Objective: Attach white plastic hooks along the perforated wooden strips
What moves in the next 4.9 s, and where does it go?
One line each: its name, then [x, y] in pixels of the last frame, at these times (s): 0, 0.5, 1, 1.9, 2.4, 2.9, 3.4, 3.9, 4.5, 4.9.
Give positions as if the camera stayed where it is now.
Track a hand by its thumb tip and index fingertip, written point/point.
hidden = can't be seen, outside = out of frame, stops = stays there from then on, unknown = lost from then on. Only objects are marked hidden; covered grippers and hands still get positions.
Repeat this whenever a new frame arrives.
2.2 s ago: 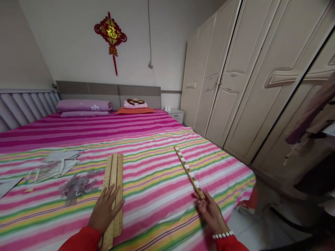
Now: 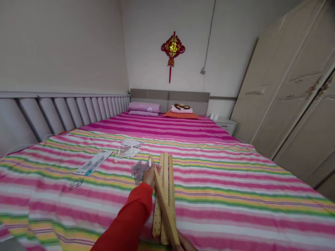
perforated wooden strip: [164, 202] [165, 203] [188, 191] [183, 193] [184, 193] [184, 193] [184, 193] [184, 193] [182, 189] [181, 190]
left hand: [154, 160]/[156, 165] [151, 160]/[153, 162] [160, 170]/[158, 165] [159, 193]/[158, 189] [160, 194]/[159, 192] [154, 240]/[162, 225] [135, 199]/[148, 222] [142, 196]/[144, 220] [160, 180]/[160, 175] [157, 176]/[157, 176]

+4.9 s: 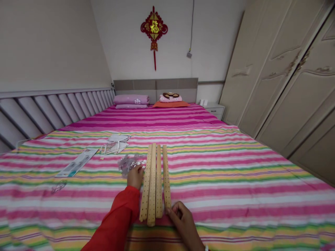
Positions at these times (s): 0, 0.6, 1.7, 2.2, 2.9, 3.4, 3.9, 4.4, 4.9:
white plastic hook: [139, 166] [160, 195] [168, 199] [169, 199] [169, 201] [169, 202] [168, 199] stops
left hand: [144, 168]/[144, 167] [161, 195]/[158, 192] [166, 212]/[166, 202] [168, 212]/[170, 198] [167, 213]/[170, 197] [168, 214]/[170, 199] [161, 202]/[164, 190] [136, 171]/[139, 164] [130, 169]/[131, 168]
right hand: [168, 207]/[173, 215] [170, 199]/[170, 195] [169, 193]/[170, 196] [169, 193]/[170, 195] [169, 191]/[173, 193] [170, 194]/[173, 194] [171, 188]/[176, 197] stops

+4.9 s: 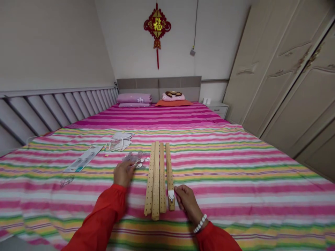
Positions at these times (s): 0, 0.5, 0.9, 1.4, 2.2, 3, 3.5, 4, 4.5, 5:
white plastic hook: [133, 163] [159, 182] [172, 185] [171, 182] [171, 182] [171, 183] [173, 184] [171, 181] stops
left hand: [135, 166]/[135, 165] [159, 183]/[155, 181] [173, 183]/[171, 181] [172, 180]/[171, 178] [169, 185]/[173, 180] [170, 187]/[174, 181] [172, 189]/[174, 181] [156, 175]/[159, 171] [138, 161]/[137, 162] [131, 160]/[130, 160]
right hand: [175, 185]/[179, 193] [177, 187]/[178, 189] [175, 184]/[173, 184] [171, 180]/[174, 180] [172, 176]/[176, 181] [171, 176]/[176, 181] [170, 177]/[176, 183] [172, 171]/[176, 182] stops

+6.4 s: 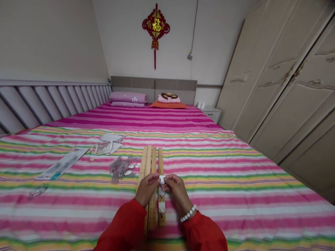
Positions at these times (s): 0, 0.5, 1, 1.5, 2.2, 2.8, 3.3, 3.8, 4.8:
left hand: [163, 180]/[161, 175] [161, 182]/[162, 177] [158, 183]/[163, 178] [158, 182]/[163, 178] [156, 188]/[164, 178] [156, 188]/[165, 179] [155, 189]/[160, 174] [143, 183]/[149, 177] [122, 168]/[121, 167]
right hand: [163, 177]/[164, 179] [162, 176]/[164, 178] [163, 176]/[165, 177] [163, 176]/[165, 177] [163, 176]/[165, 177] [162, 174]/[166, 178] [162, 172]/[166, 182] [164, 179]/[167, 189] [165, 179]/[168, 188]

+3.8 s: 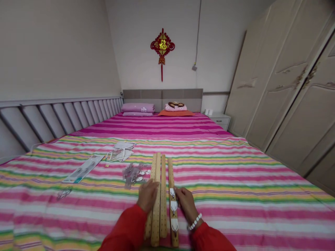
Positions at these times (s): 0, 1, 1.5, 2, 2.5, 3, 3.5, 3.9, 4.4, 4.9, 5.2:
white plastic hook: hidden [134, 170] [159, 192] [170, 195] [173, 191] [173, 184] [173, 181] stops
left hand: [154, 190]/[160, 184] [135, 173]/[134, 172] [159, 190]/[155, 190] [169, 197]/[166, 197] [176, 194]/[173, 196] [176, 184]/[174, 189] [166, 188]/[171, 184] [170, 189]/[174, 182] [171, 191]/[173, 183] [172, 186]/[175, 181] [171, 186]/[175, 181]
right hand: [175, 186]/[178, 196] [176, 187]/[178, 196] [176, 191]/[176, 191] [171, 196]/[173, 189] [174, 186]/[175, 186] [174, 180]/[174, 180] [174, 177]/[174, 178] [173, 176]/[173, 177] [173, 177]/[173, 177] [174, 177]/[173, 178] [174, 180]/[174, 177]

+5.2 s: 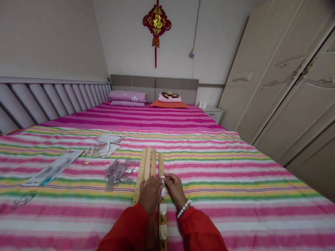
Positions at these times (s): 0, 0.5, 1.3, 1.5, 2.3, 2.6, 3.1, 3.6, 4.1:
white plastic hook: hidden hidden hidden hidden hidden hidden hidden [143, 179] [161, 182]
left hand: [161, 186]/[165, 179] [161, 184]/[165, 179] [160, 184]/[163, 178] [160, 184]/[165, 179] [160, 186]/[165, 179] [140, 173]/[144, 169] [131, 169]/[131, 172] [141, 172]/[145, 172] [160, 179]/[164, 179]

